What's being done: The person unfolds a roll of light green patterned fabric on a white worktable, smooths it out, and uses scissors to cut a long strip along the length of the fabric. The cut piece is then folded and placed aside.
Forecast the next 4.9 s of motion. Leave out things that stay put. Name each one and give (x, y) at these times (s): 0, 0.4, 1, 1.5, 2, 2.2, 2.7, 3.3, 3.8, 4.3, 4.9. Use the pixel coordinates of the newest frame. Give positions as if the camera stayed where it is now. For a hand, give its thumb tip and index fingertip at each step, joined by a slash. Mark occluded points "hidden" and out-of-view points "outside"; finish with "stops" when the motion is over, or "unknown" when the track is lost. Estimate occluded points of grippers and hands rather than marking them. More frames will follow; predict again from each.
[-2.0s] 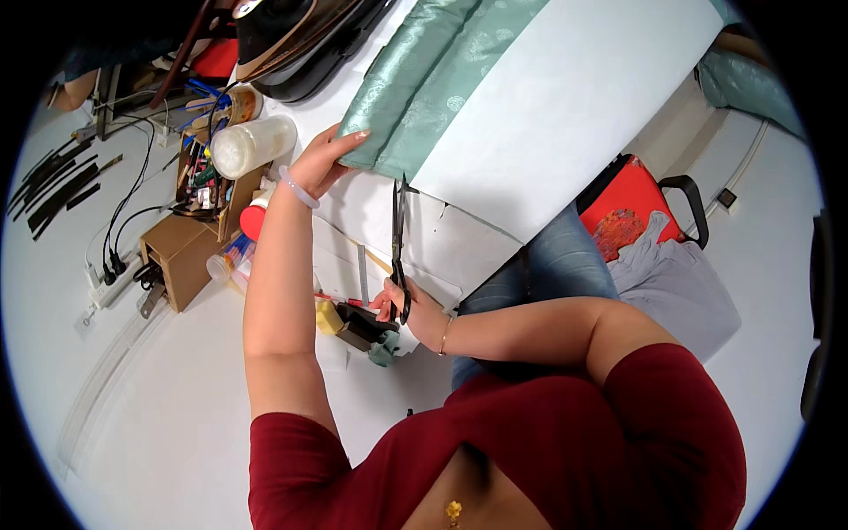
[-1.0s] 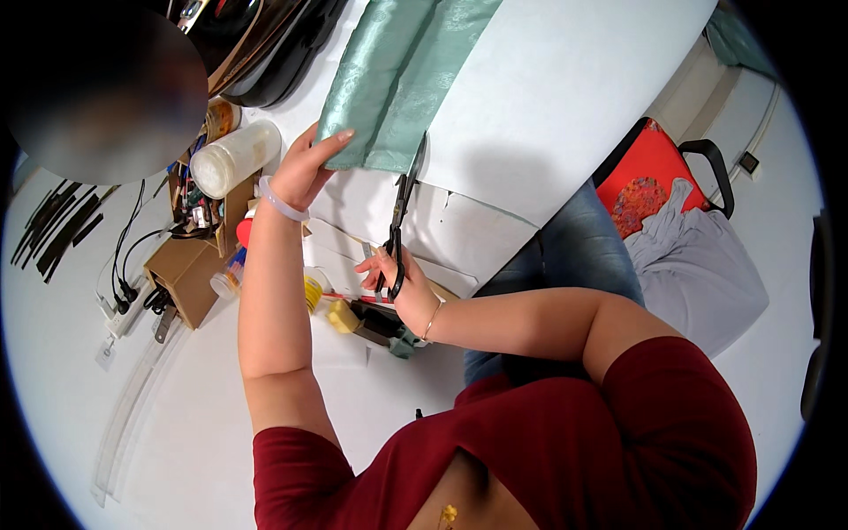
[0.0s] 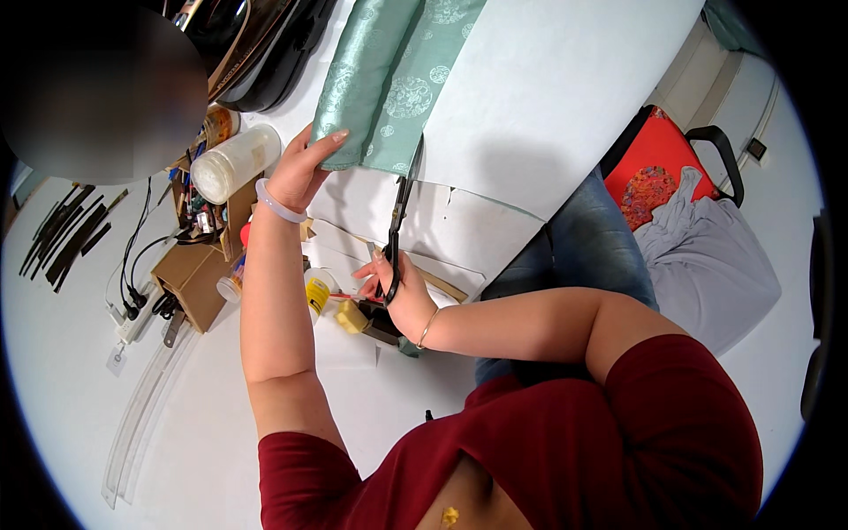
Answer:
black tailor's scissors: (399, 219) (396, 218) (402, 193) (400, 195) (404, 178) (404, 178) (411, 159) (415, 152) (427, 132) (430, 128) (439, 105)
roll of light green patterned fabric: (388, 79) (387, 80) (387, 79) (388, 78) (388, 74) (388, 74) (390, 73) (388, 68) (390, 59) stops
right hand: (375, 254)/(369, 267) (371, 255)/(368, 268) (376, 228)/(370, 241) (374, 228)/(368, 243) (378, 206)/(373, 221) (378, 207)/(372, 223) (383, 183)/(377, 199) (388, 178)/(382, 195) (399, 161)/(394, 176) (403, 155)/(397, 174) (415, 125)/(405, 147)

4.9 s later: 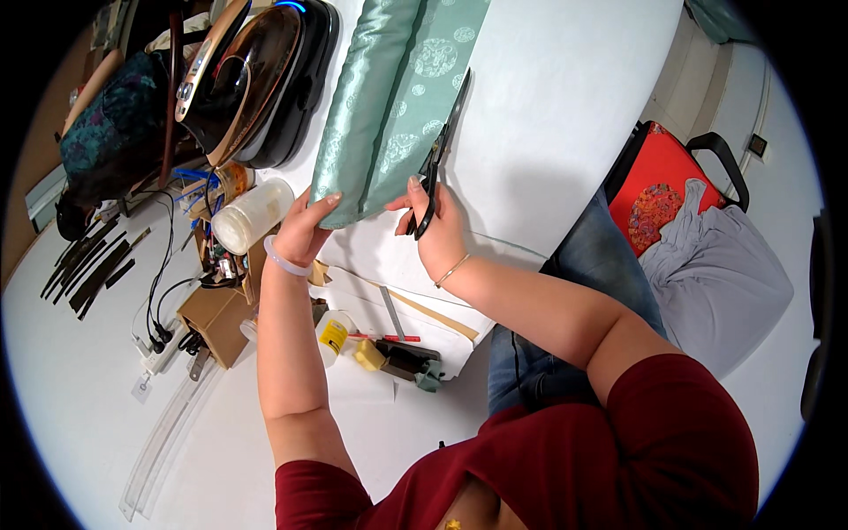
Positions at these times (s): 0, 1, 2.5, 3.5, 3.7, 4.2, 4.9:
black tailor's scissors: (435, 156) (442, 189) (453, 146) (459, 119) (462, 105) (464, 103) (476, 76)
roll of light green patterned fabric: (388, 106) (379, 108) (377, 104) (389, 77) (391, 68) (390, 65) (397, 50)
left hand: (335, 195)/(345, 180) (300, 207)/(320, 187) (298, 210)/(319, 189) (309, 210)/(326, 187) (310, 212)/(328, 189) stops
right hand: (413, 179)/(407, 198) (420, 227)/(420, 240) (431, 177)/(422, 190) (439, 141)/(428, 163) (443, 127)/(433, 152) (442, 127)/(435, 151) (457, 90)/(449, 121)

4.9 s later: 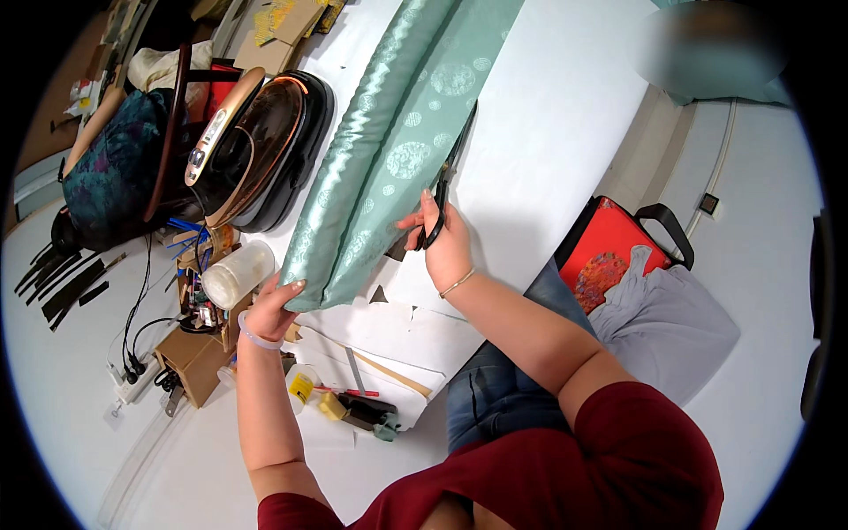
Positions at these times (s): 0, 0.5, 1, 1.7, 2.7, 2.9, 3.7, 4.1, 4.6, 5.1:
black tailor's scissors: (445, 176) (454, 155) (461, 146) (478, 121) (485, 115) (485, 109) (493, 97) (502, 79) (508, 62) (511, 56)
roll of light green patterned fabric: (382, 146) (386, 133) (387, 133) (391, 124) (414, 94) (411, 93) (439, 25) stops
left hand: (298, 283)/(310, 262) (300, 284)/(312, 262) (303, 284)/(313, 263) (311, 285)/(320, 262) (406, 220)/(376, 190) (385, 198)/(351, 171) (457, 234)/(426, 200) (455, 237)/(423, 208) stops
right hand: (428, 190)/(418, 213) (438, 171)/(427, 192) (441, 157)/(432, 181) (464, 126)/(450, 157) (464, 130)/(457, 155) (465, 124)/(457, 149) (472, 111)/(467, 137) (482, 92)/(475, 116) (490, 71)/(481, 97) (492, 63)/(487, 92)

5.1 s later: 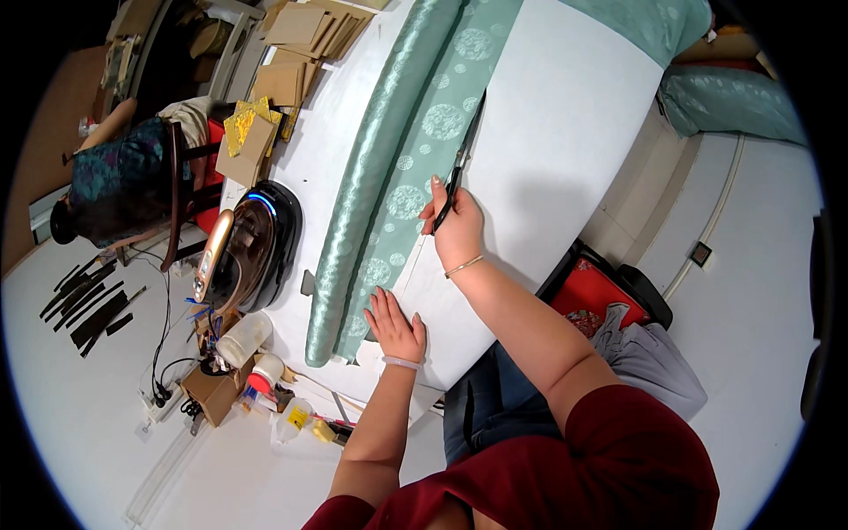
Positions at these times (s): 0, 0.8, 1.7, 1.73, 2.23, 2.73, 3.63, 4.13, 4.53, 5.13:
black tailor's scissors: (460, 162) (472, 136) (484, 107) (485, 108) (493, 86) (496, 80) (508, 61) (515, 45) (517, 43) (522, 25)
right hand: (437, 176)/(434, 203) (449, 149)/(446, 178) (463, 122)/(458, 151) (464, 121)/(459, 150) (479, 92)/(471, 126) (482, 85)/(475, 119) (496, 64)/(492, 99) (504, 43)/(498, 74) (502, 47)/(498, 76) (512, 30)/(505, 58)

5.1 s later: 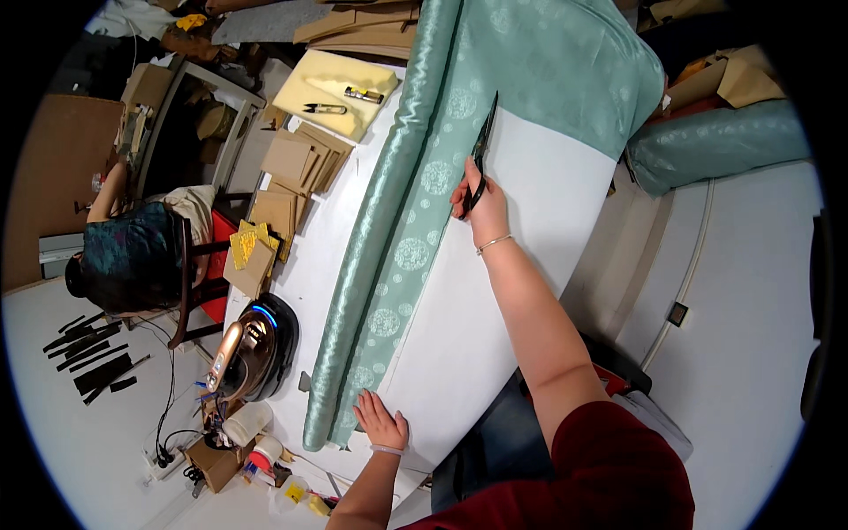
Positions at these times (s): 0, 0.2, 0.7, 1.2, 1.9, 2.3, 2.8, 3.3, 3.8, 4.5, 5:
black tailor's scissors: (478, 152) (479, 155) (487, 133) (487, 133) (493, 121) (492, 113) (499, 96) (501, 87) (505, 73) (507, 60) (507, 58)
right hand: (469, 160)/(465, 186) (469, 162)/(466, 189) (482, 145)/(475, 171) (483, 146)/(475, 174) (484, 136)/(479, 160) (483, 127)/(481, 151) (489, 110)/(485, 134) (492, 101)/(486, 124) (496, 80)/(488, 104) (498, 72)/(490, 95) (497, 68)/(493, 93)

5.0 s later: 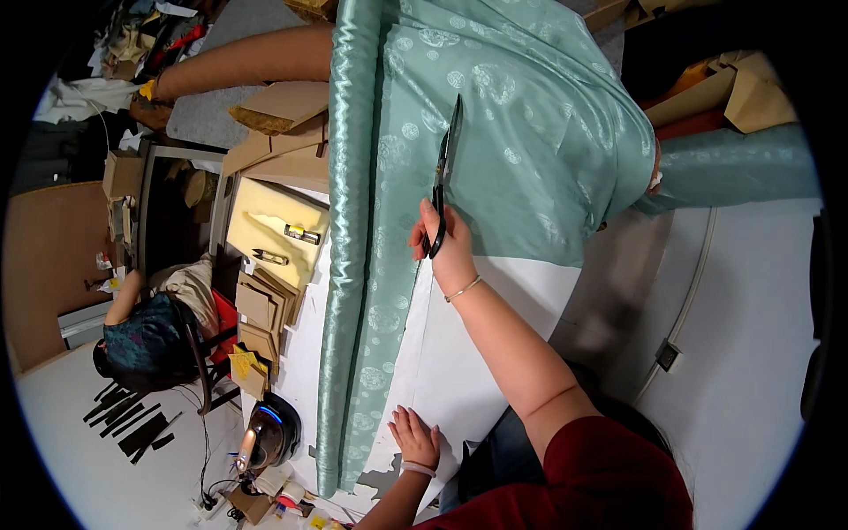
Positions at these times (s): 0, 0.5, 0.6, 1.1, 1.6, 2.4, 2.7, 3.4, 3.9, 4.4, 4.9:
black tailor's scissors: (440, 174) (446, 166) (447, 160) (450, 149) (451, 146) (452, 131) (453, 120) (450, 127) (453, 126) (505, 249) (496, 255)
roll of light green patterned fabric: (358, 232) (358, 232) (358, 232) (358, 232) (358, 232) (358, 232) (358, 232) (358, 232) (358, 232) (358, 232) (369, 178)
right hand: (424, 199)/(426, 224) (426, 197)/(436, 219) (428, 191)/(440, 214) (429, 182)/(455, 208) (431, 174)/(442, 202) (431, 153)/(437, 183) (438, 134)/(439, 168) (441, 144)/(438, 184) (450, 147)/(446, 188) (481, 291)/(486, 296) (471, 294)/(479, 295)

